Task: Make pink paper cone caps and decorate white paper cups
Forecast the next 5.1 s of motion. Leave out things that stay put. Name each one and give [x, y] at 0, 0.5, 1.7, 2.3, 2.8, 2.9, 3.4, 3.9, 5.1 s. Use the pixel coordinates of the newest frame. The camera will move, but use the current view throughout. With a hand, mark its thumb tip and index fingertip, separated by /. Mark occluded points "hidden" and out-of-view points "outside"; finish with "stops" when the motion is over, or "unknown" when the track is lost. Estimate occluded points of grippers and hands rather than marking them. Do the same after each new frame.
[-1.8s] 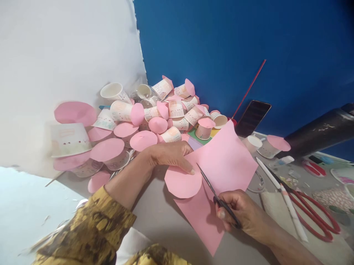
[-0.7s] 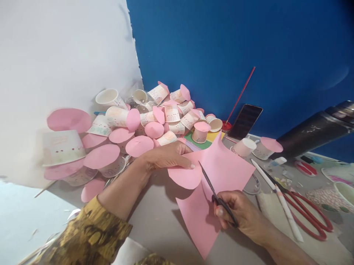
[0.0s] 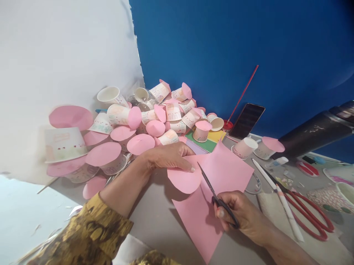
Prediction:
black-handled scissors: [216, 198] [218, 192] [218, 192] [218, 193] [217, 194] [216, 194] [216, 195] [216, 196] [225, 183]
pink paper circle: [185, 175] [189, 164] [191, 164] [189, 165] [187, 167] [187, 167] [186, 170] [186, 172] [190, 181]
left hand: [196, 172]/[190, 172] [200, 159]/[198, 157] [204, 162]/[202, 162] [199, 163]/[196, 164] [199, 165]/[192, 165] [198, 165]/[192, 166] [195, 168]/[190, 168] [197, 171]/[186, 169] [199, 181]/[205, 174]
right hand: [214, 210]/[225, 223] [217, 203]/[221, 214] [219, 203]/[219, 213] [218, 205]/[219, 215] [218, 205]/[220, 217] [218, 206]/[220, 216] [218, 207]/[221, 219] [215, 207]/[221, 221] [213, 200]/[215, 196]

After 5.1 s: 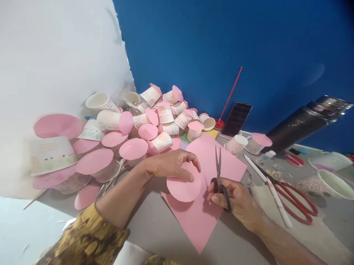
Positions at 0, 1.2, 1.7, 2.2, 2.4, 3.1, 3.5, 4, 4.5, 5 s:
black-handled scissors: [218, 180] [220, 183] [219, 183] [218, 183] [221, 179] [242, 166] [240, 165] [232, 168] [230, 179] [228, 182]
pink paper circle: [184, 182] [196, 167] [195, 168] [196, 168] [195, 168] [214, 165] [213, 180] [204, 167] [201, 161] [201, 166]
left hand: [193, 180]/[199, 173] [206, 160]/[199, 164] [205, 162]/[199, 165] [205, 162]/[200, 165] [205, 161]/[200, 163] [215, 167]/[211, 168] [210, 178]/[201, 179] [207, 157]/[199, 162] [203, 151]/[197, 151] [203, 154]/[192, 156]
right hand: [207, 198]/[210, 194] [219, 192]/[222, 206] [214, 195]/[224, 208] [212, 194]/[223, 208] [214, 189]/[221, 200] [223, 174]/[228, 173] [226, 174]/[226, 171] [233, 170]/[219, 181] [238, 191]/[222, 201] [235, 196]/[229, 207]

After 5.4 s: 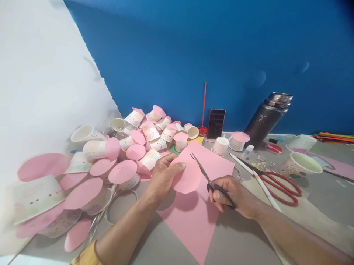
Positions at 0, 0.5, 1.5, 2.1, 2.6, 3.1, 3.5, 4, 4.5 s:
black-handled scissors: [211, 184] [210, 184] [209, 182] [209, 183] [216, 172] [228, 165] [221, 170] [224, 170] [221, 170]
pink paper circle: [186, 175] [186, 173] [182, 166] [183, 166] [189, 172] [204, 174] [206, 186] [206, 174] [202, 169]
left hand: [186, 163]/[179, 167] [186, 161]/[180, 166] [180, 157]/[180, 161] [181, 157]/[179, 159] [189, 161]/[184, 166] [207, 178]/[201, 180] [202, 187]/[197, 188] [200, 174]/[193, 178] [195, 166]/[187, 172]
right hand: [211, 195]/[218, 206] [210, 192]/[217, 205] [210, 192]/[215, 207] [209, 192]/[214, 207] [210, 182]/[211, 188] [213, 174]/[219, 175] [209, 184]/[212, 183] [210, 180]/[217, 182] [208, 182]/[210, 183]

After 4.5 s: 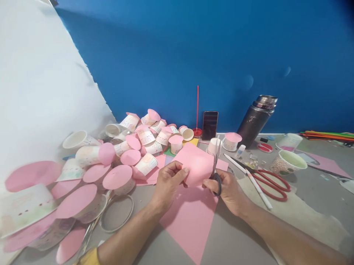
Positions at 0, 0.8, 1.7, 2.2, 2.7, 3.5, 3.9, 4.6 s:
black-handled scissors: [214, 171] [210, 174] [220, 165] [218, 170] [216, 171] [216, 172] [215, 172] [211, 175]
pink paper circle: [196, 170] [190, 183] [196, 169] [199, 176] [199, 177] [199, 180] stops
left hand: [189, 168]/[182, 174] [193, 172]/[191, 171] [195, 174]/[193, 179] [198, 176]/[195, 180] [198, 177]/[197, 179] [203, 187]/[198, 190] [202, 187]/[194, 193] [201, 190]/[196, 194]
right hand: [202, 182]/[204, 184] [209, 185]/[210, 191] [205, 180]/[206, 166] [204, 182]/[206, 176] [203, 183]/[206, 177] [202, 185]/[208, 179] [203, 186]/[208, 180] [204, 193]/[203, 185]

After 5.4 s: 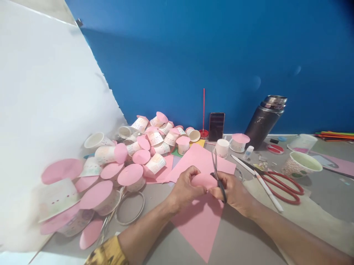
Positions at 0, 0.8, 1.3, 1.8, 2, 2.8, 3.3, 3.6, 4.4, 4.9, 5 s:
black-handled scissors: [217, 178] [219, 178] [225, 167] [209, 185] [206, 188] [208, 188] stops
pink paper circle: [204, 180] [206, 184] [206, 176] [185, 159] [189, 161] stops
left hand: [205, 190]/[198, 179] [204, 187]/[204, 184] [205, 179]/[200, 183] [182, 164]/[181, 167] [187, 168]/[184, 172] [189, 168]/[189, 169] [190, 165]/[191, 168] [190, 165]/[192, 167] [190, 165]/[191, 169] [188, 166]/[184, 171] [188, 165]/[185, 170]
right hand: [208, 191]/[215, 188] [214, 189]/[214, 180] [212, 175]/[217, 174] [205, 194]/[209, 201] [203, 197]/[208, 205] [199, 199]/[217, 210] [200, 200]/[218, 209] [201, 198]/[219, 210] [201, 200]/[219, 210] [202, 202]/[216, 209] [202, 203]/[215, 209]

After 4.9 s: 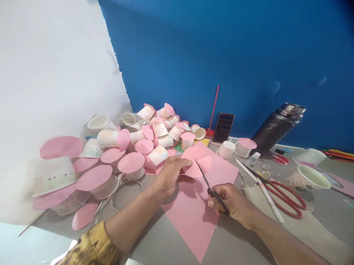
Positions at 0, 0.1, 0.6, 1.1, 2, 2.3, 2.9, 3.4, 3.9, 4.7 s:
black-handled scissors: [211, 191] [211, 190] [212, 188] [212, 188] [213, 188] [213, 188] [213, 188] [216, 184] [201, 171] [219, 182]
pink paper circle: [196, 161] [196, 161] [195, 160] [201, 167] [203, 170] [203, 170] [203, 170] [185, 148] [215, 178] [207, 171]
left hand: [193, 163]/[188, 168] [193, 162]/[189, 166] [194, 161]/[193, 163] [198, 168]/[194, 174] [201, 172]/[190, 176] [201, 172]/[191, 176] [203, 171]/[195, 177] [187, 150]/[186, 152] [213, 178]/[209, 187] [205, 172]/[199, 179]
right hand: [203, 201]/[215, 211] [203, 202]/[215, 210] [207, 197]/[218, 211] [214, 200]/[217, 211] [212, 199]/[215, 210] [211, 199]/[216, 211] [211, 201]/[216, 211] [206, 193]/[218, 199] [211, 188]/[213, 190] [218, 183]/[219, 186]

